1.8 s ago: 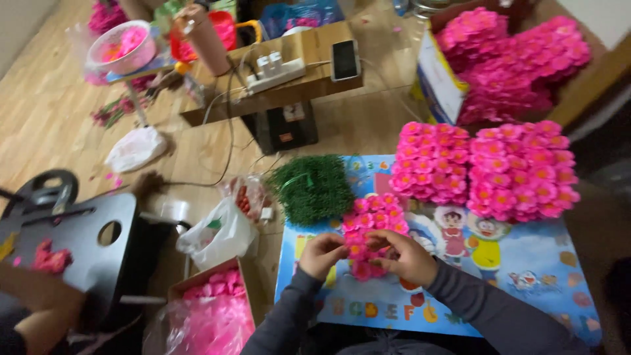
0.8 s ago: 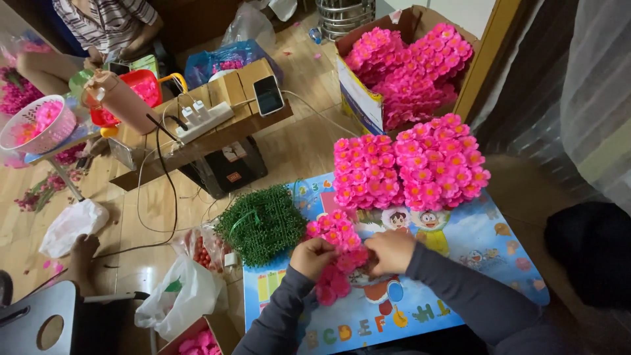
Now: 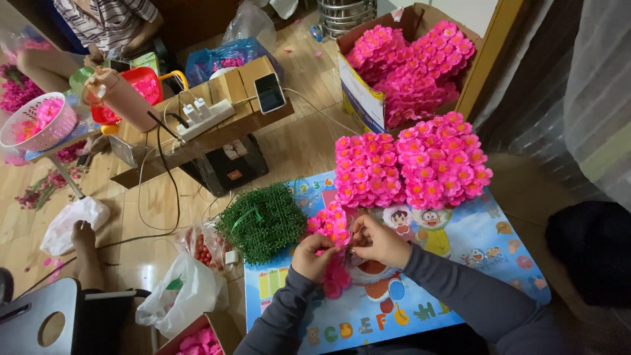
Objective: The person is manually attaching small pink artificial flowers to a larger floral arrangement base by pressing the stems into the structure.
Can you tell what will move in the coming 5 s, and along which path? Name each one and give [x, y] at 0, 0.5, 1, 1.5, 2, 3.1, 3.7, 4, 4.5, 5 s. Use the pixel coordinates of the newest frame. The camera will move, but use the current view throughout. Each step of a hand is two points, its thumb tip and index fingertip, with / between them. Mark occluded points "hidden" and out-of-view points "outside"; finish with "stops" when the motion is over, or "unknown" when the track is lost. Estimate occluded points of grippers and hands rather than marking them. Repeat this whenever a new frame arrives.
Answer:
left hand: [340, 248]/[334, 245] [339, 249]/[336, 247] [344, 254]/[341, 252] [340, 258]/[345, 257] [340, 247]/[342, 247] [341, 254]/[341, 255] [345, 257]/[344, 255] [334, 253]/[338, 252] [342, 256]/[339, 260] [343, 263]/[341, 266]
right hand: [354, 251]/[354, 231] [356, 251]/[352, 232] [357, 253]/[358, 238] [361, 251]/[360, 245] [354, 239]/[357, 231] [357, 249]/[359, 254] [352, 248]/[353, 252] [353, 243]/[350, 238] [355, 253]/[364, 255] [355, 255]/[363, 259]

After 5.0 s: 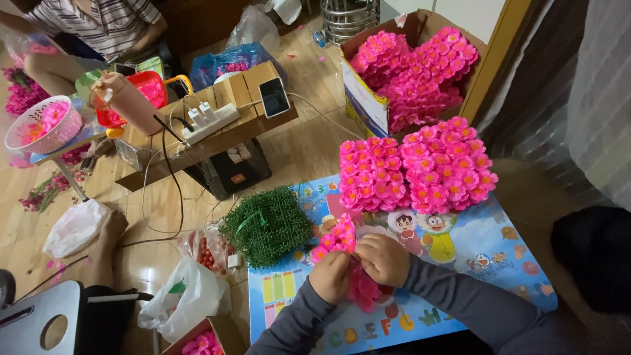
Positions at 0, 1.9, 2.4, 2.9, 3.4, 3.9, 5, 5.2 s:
pink flower panel: [347, 252] [340, 244] stops
small pink flower: hidden hidden [297, 290] [345, 244] [338, 251] hidden hidden hidden
left hand: [348, 265]/[346, 268] [194, 351]/[190, 350] [293, 296]/[291, 295] [363, 282]/[346, 226] [340, 254]/[338, 250] [341, 252]/[336, 247] [350, 257]/[349, 253] [351, 257]/[350, 253]
right hand: [361, 256]/[368, 261] [371, 241]/[375, 225] [320, 288]/[318, 284] [342, 253]/[346, 255] [351, 245]/[351, 250] [383, 256]/[386, 237] [363, 251]/[359, 242] [361, 252]/[356, 240]

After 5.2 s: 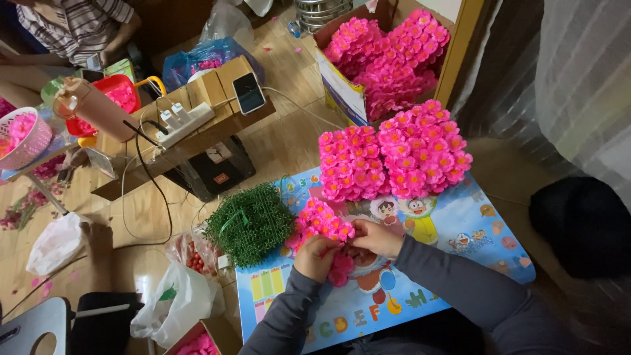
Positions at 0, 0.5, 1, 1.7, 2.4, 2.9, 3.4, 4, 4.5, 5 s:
pink flower panel: [326, 235] [330, 235] [328, 237] [325, 236] [338, 245] [347, 171] [354, 164] stops
left hand: [338, 248]/[337, 244] [341, 247]/[337, 245] [340, 249]/[342, 249] [342, 250]/[345, 251] [292, 240]/[295, 254] [339, 206]/[314, 174] [339, 182]/[322, 166] [241, 227]/[235, 229] [250, 226]/[233, 228] [242, 223]/[231, 229]
right hand: [347, 243]/[342, 231] [347, 239]/[339, 236] [351, 238]/[345, 245] [347, 239]/[342, 247] [364, 240]/[352, 225] [381, 198]/[379, 178] [372, 153]/[372, 128] [297, 199]/[295, 185] [270, 223]/[277, 216] [264, 218]/[272, 207]

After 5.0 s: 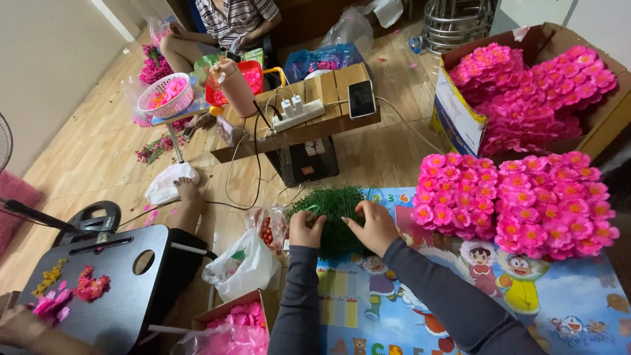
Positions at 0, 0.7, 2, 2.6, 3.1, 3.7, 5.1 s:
green plastic grid base: hidden hidden [406, 301] [411, 300] [406, 312] [410, 323] [415, 315]
handful of pink flowers: hidden hidden hidden [245, 312] [250, 290] [408, 251] [404, 243]
left hand: [324, 218]/[313, 219] [316, 216]/[307, 213] [255, 305]/[235, 311] [247, 316]/[243, 312] [260, 293]/[257, 287] [406, 264]/[408, 241] [388, 251]/[393, 237]
right hand: [348, 219]/[359, 212] [350, 217]/[347, 209] [398, 326]/[381, 290] [401, 324]/[386, 288] [398, 331]/[381, 294] [406, 309]/[406, 296] [422, 272]/[426, 257]

